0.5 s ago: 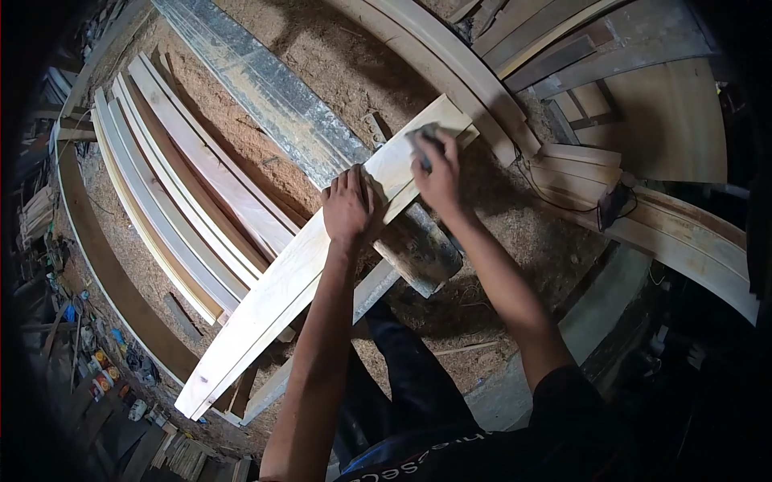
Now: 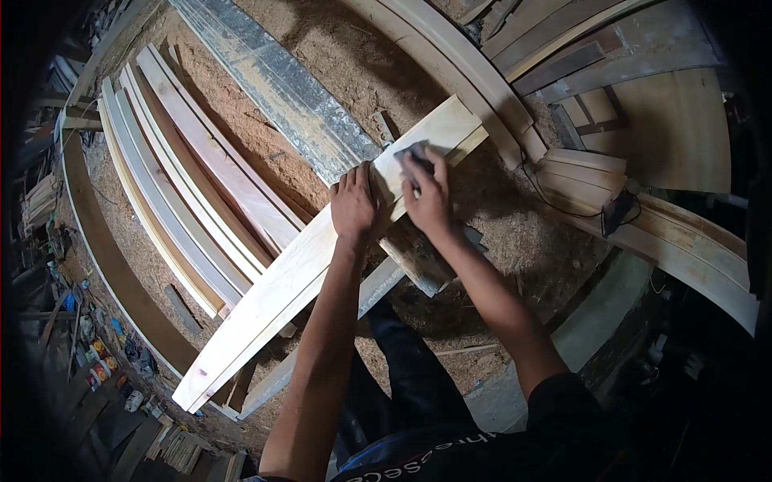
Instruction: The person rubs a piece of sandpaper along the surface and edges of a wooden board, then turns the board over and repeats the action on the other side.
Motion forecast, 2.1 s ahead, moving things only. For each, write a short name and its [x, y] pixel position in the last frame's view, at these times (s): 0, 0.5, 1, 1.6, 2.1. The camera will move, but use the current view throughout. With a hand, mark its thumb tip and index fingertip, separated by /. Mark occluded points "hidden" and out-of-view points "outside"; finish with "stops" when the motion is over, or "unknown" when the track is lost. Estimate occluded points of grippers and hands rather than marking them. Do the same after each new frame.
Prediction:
small gray piece of sandpaper: [411, 158] [438, 136] [420, 151] [421, 138] [454, 104]
left hand: [373, 179]/[362, 160] [372, 181]/[363, 164] [378, 184]/[367, 159] [379, 184]/[367, 162] [358, 191]/[343, 186]
right hand: [406, 177]/[404, 154] [427, 152]/[432, 131] [410, 170]/[415, 148] [415, 156]/[414, 132] [444, 117]/[454, 95]

